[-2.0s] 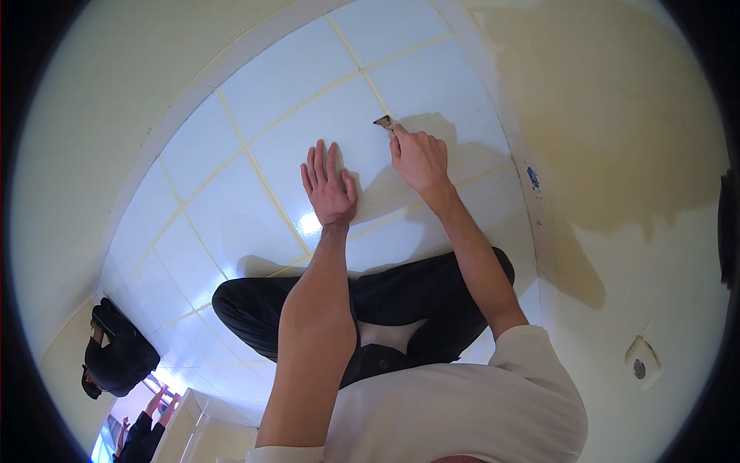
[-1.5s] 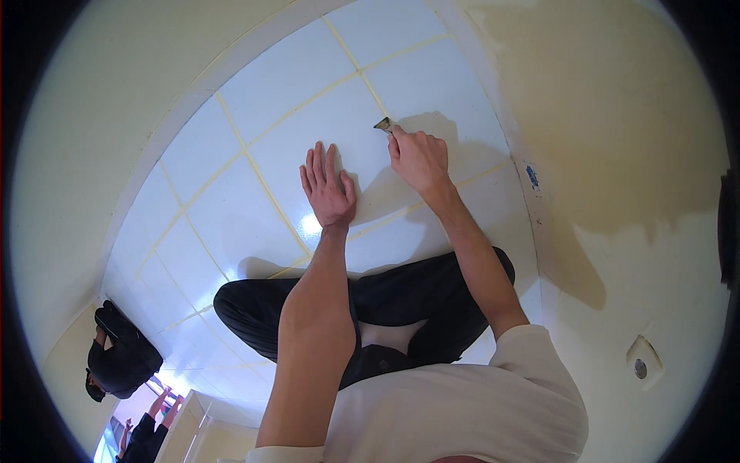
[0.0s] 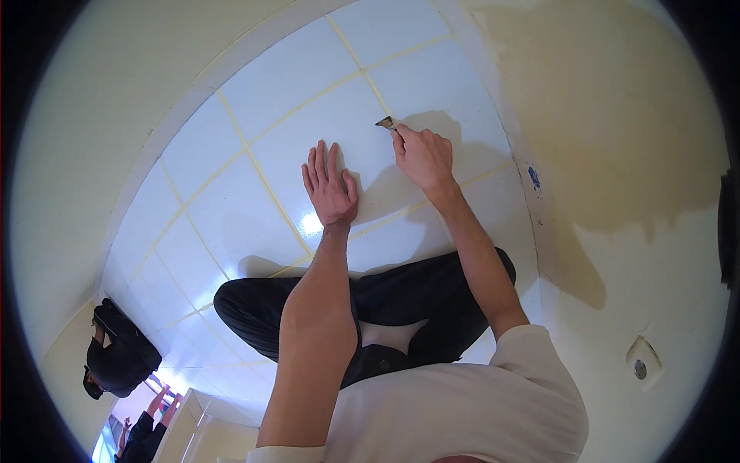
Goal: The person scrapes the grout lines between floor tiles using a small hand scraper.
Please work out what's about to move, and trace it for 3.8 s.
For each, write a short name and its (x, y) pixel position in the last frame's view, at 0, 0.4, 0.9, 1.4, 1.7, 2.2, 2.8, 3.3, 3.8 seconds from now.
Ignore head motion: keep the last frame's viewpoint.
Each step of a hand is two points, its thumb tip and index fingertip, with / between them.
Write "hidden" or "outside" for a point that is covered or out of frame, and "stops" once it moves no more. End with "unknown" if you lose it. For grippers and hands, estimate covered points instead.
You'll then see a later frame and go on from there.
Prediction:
small metal hand scraper: (391, 127) (388, 125) (389, 127) (392, 131) (390, 127) (391, 127) (405, 121) (403, 117) (414, 115)
right hand: (396, 135)/(402, 142) (394, 136)/(401, 141) (394, 135)/(402, 140) (395, 136)/(403, 141) (395, 133)/(402, 140) (394, 134)/(401, 137) (410, 129)/(415, 129) (391, 134)/(414, 103) (389, 128)/(389, 119)

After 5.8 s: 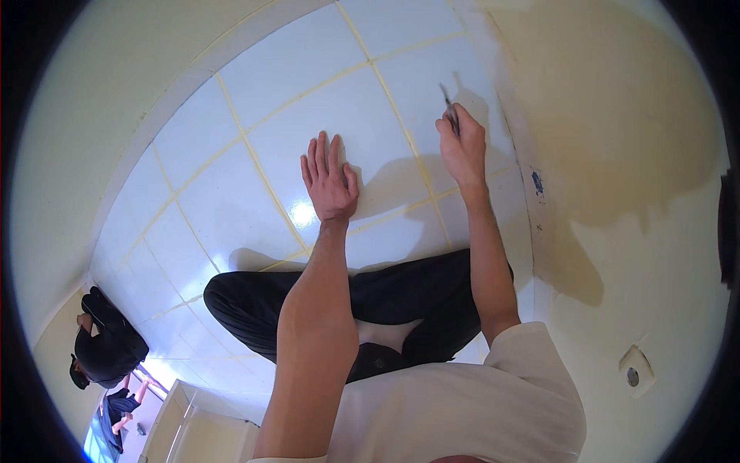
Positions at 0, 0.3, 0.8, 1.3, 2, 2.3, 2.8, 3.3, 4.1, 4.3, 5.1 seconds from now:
small metal hand scraper: (450, 110) (419, 126) (425, 116) (411, 120) (409, 115) (409, 114) (410, 116) (409, 115) (406, 115) (404, 114) (408, 141)
right hand: (445, 119)/(447, 126) (428, 122)/(436, 131) (425, 121)/(436, 125) (414, 133)/(419, 129) (412, 129)/(417, 124) (412, 127)/(418, 123) (411, 125)/(418, 128) (410, 123)/(419, 131) (408, 127)/(417, 132) (406, 125)/(414, 128) (414, 152)/(424, 150)

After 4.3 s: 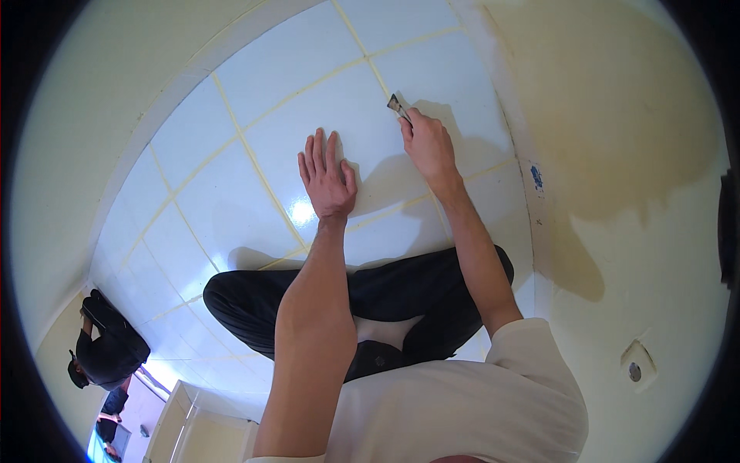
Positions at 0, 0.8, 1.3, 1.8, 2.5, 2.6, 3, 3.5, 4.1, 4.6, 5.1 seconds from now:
small metal hand scraper: (400, 110) (404, 137) (402, 129) (399, 130) (397, 127) (397, 129) (399, 127) (397, 125) (401, 129) (399, 127) (397, 122)
right hand: (402, 121)/(410, 124) (410, 148)/(420, 146) (407, 142)/(416, 143) (403, 142)/(412, 144) (401, 143)/(408, 145) (401, 143)/(409, 145) (401, 139)/(410, 141) (401, 138)/(410, 141) (404, 140)/(412, 143) (404, 137)/(412, 141) (403, 132)/(410, 136)

